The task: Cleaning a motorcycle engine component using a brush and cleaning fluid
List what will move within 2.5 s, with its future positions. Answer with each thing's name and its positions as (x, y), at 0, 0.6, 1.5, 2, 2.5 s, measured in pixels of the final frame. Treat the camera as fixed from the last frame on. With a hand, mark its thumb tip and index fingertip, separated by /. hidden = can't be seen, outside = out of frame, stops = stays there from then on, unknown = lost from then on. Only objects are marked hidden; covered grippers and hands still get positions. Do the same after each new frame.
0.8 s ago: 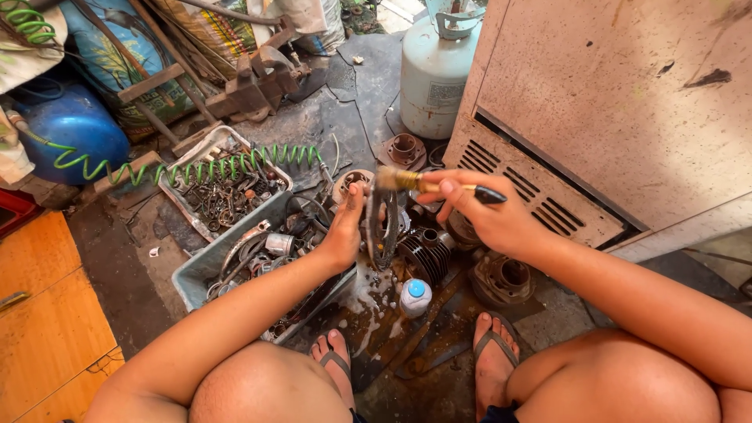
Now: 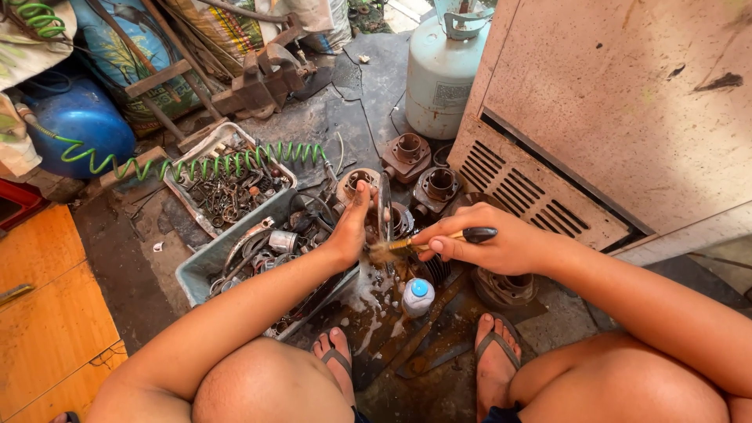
round metal brake plate: (382, 219) (376, 217) (391, 220) (392, 210) (368, 190)
paintbrush with black-tipped wooden handle: (430, 242) (420, 254) (458, 178) (466, 172) (441, 223)
left hand: (361, 183)/(383, 207) (368, 179)/(349, 178) (374, 219)/(383, 194) (365, 208)/(378, 186) (341, 182)/(346, 171)
right hand: (432, 242)/(411, 244) (422, 256)/(411, 264) (461, 174)/(439, 169) (466, 170)/(450, 168) (436, 214)/(427, 227)

